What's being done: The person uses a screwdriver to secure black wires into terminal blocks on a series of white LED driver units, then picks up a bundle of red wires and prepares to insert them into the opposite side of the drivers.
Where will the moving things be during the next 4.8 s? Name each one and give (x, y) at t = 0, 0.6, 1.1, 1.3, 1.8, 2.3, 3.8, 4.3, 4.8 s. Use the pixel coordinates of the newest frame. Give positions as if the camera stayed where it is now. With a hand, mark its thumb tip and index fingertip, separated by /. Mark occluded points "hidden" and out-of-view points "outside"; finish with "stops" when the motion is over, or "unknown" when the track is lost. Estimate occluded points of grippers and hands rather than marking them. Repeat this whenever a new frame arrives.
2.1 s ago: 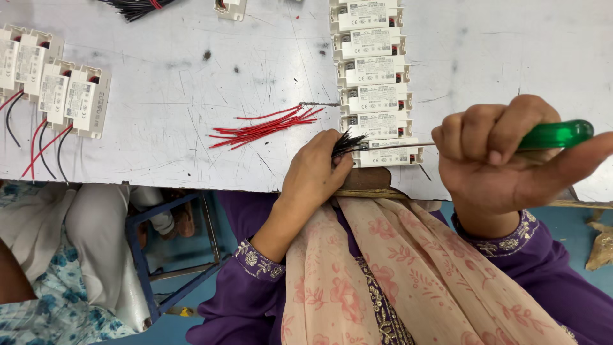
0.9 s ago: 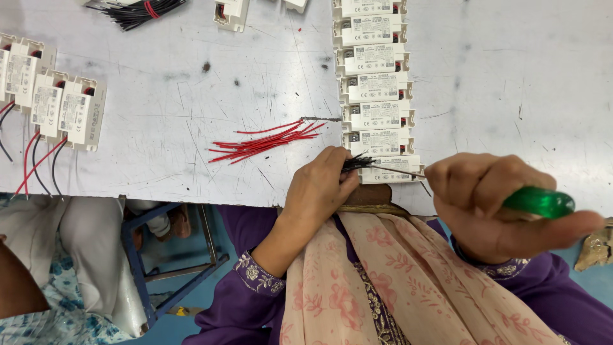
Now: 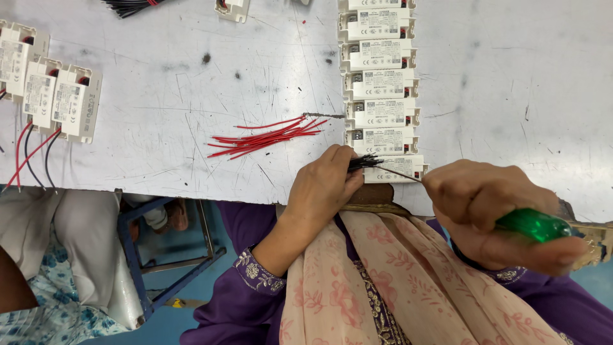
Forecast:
green-handled screwdriver: (476, 205) (479, 205) (510, 170) (506, 158) (482, 144) (475, 153) (462, 174) (461, 172) (498, 124)
bunch of short black wires: (361, 162) (361, 163) (351, 151) (334, 143) (333, 137) (342, 142) (353, 147) (356, 144) (329, 114)
left hand: (359, 172)/(348, 161) (360, 172)/(352, 161) (360, 155)/(352, 160) (335, 147)/(333, 150) (337, 144)/(331, 134) (342, 149)/(337, 142) (352, 155)/(342, 140) (353, 154)/(344, 141) (333, 119)/(330, 126)
right hand: (597, 250)/(490, 227) (606, 253)/(499, 229) outside/(545, 192) outside/(538, 178) outside/(501, 165) (611, 181)/(490, 176) (572, 208)/(470, 196) (569, 206)/(471, 194) outside/(518, 144)

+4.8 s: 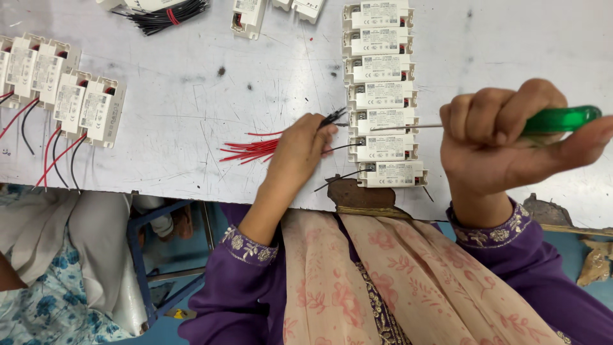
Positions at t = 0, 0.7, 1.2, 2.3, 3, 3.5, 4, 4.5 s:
green-handled screwdriver: (488, 124) (469, 108) (464, 117) (458, 119) (507, 89) (510, 91) (481, 65) (472, 67)
bunch of short black wires: (330, 119) (340, 104) (344, 107) (348, 112) (265, 120) (282, 147) (332, 73) (342, 74)
left hand: (334, 123)/(332, 130) (343, 113)/(333, 114) (349, 117)/(334, 115) (352, 123)/(337, 121) (269, 118)/(267, 118) (290, 157)/(283, 145) (346, 80)/(334, 82) (351, 82)/(340, 83)
right hand: outside/(508, 143) (589, 123)/(489, 126) (574, 131)/(480, 131) (556, 132)/(468, 135) outside/(533, 95) outside/(540, 93) (605, 56)/(500, 73) (579, 60)/(488, 75)

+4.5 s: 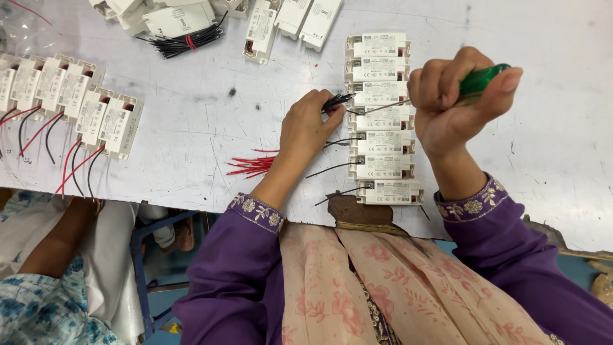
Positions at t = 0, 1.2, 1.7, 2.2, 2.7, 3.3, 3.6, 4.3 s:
green-handled screwdriver: (441, 91) (462, 75) (458, 60) (457, 66) (450, 71) (456, 52) (466, 22) (450, 24)
bunch of short black wires: (334, 102) (312, 90) (336, 82) (342, 83) (345, 84) (337, 75) (326, 39) (332, 52)
left hand: (342, 109)/(332, 109) (324, 90)/(323, 95) (340, 93)/(333, 89) (344, 94)/(337, 92) (346, 95)/(340, 95) (350, 82)/(340, 92) (328, 45)/(325, 48) (342, 58)/(328, 58)
right hand: (523, 83)/(456, 99) (578, 60)/(484, 80) (563, 39)/(475, 66) (561, 52)/(472, 72) (538, 62)/(461, 78) (561, 34)/(477, 59) outside/(487, 22) outside/(463, 27)

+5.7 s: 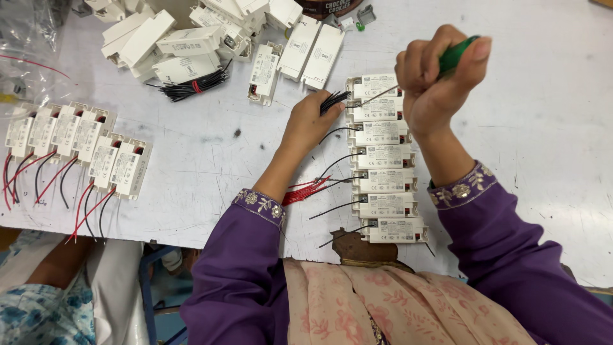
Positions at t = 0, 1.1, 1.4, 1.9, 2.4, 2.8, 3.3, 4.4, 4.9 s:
green-handled screwdriver: (422, 73) (425, 54) (420, 57) (421, 57) (426, 60) (421, 63) (417, 63) (444, 62) (452, 72)
bunch of short black wires: (332, 101) (335, 83) (337, 83) (339, 81) (342, 85) (343, 83) (345, 81) (346, 95) (347, 103)
left hand: (341, 106)/(331, 109) (339, 91)/(332, 86) (340, 91)/(334, 86) (342, 89)/(332, 82) (341, 93)/(333, 87) (343, 91)/(334, 87) (344, 89)/(334, 85) (345, 103)/(340, 96) (347, 111)/(342, 104)
right hand: (492, 51)/(436, 81) (503, 24)/(442, 54) (484, 28)/(432, 61) (489, 26)/(433, 62) (502, 34)/(439, 68) (488, 35)/(433, 69) (486, 27)/(432, 68) (545, 21)/(467, 66) (555, 56)/(471, 88)

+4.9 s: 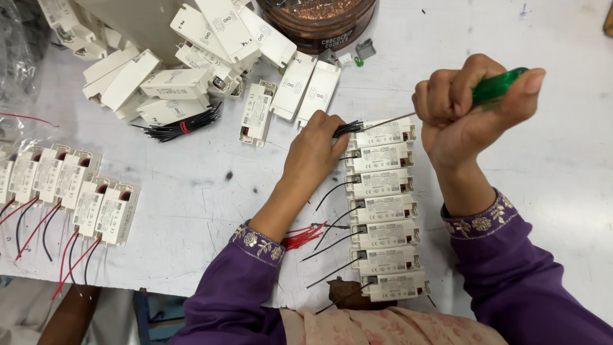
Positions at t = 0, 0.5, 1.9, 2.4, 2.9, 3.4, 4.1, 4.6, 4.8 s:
green-handled screwdriver: (447, 103) (442, 103) (513, 151) (517, 179) (517, 190) (497, 193) (487, 211) stops
bunch of short black wires: (347, 128) (345, 125) (288, 168) (283, 192) (257, 226) stops
bunch of short red wires: (301, 237) (301, 237) (301, 237) (301, 237) (295, 220) (286, 215) (246, 205) (253, 208) (262, 205)
left hand: (347, 137)/(342, 130) (346, 139)/(341, 133) (289, 153)/(285, 150) (292, 181)/(280, 161) (280, 203)/(280, 200) (276, 198)/(276, 188) (238, 164)/(252, 155) (239, 154)/(266, 154) (263, 154)/(279, 159)
right hand: (544, 90)/(466, 116) (536, 90)/(462, 116) (603, 129)/(568, 149) (591, 156)/(559, 181) (567, 170)/(523, 186) (425, 181)/(446, 166) (317, 193)/(298, 184) (305, 187)/(292, 187) (301, 191)/(287, 194)

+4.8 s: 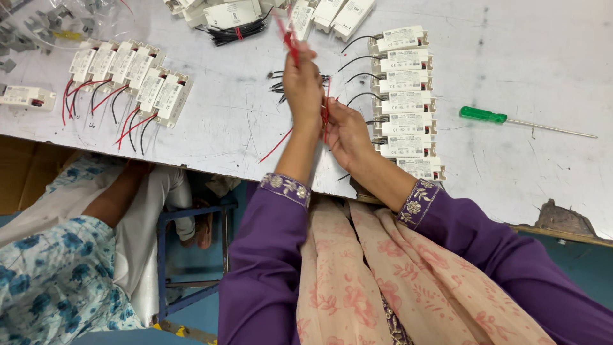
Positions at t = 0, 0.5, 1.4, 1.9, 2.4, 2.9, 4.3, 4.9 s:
green-handled screwdriver: (525, 124) (525, 124) (525, 124) (525, 124) (525, 124) (525, 124) (474, 142) (473, 145)
bunch of short red wires: (305, 72) (297, 87) (339, 69) (332, 69) (287, 126) (331, 100) (358, 135) (361, 137)
left hand: (303, 44)/(315, 57) (291, 57)/(304, 70) (374, 65)/(356, 63) (347, 56)/(350, 64) (282, 139)/(274, 136) (334, 119)/(339, 121) (360, 165)/(360, 161) (364, 167)/(362, 162)
right hand: (332, 97)/(318, 100) (337, 62)/(323, 64) (355, 68)/(332, 61) (368, 61)/(320, 65) (377, 82)/(348, 97) (468, 98)/(470, 82) (569, 129)/(503, 158) (569, 136)/(500, 160)

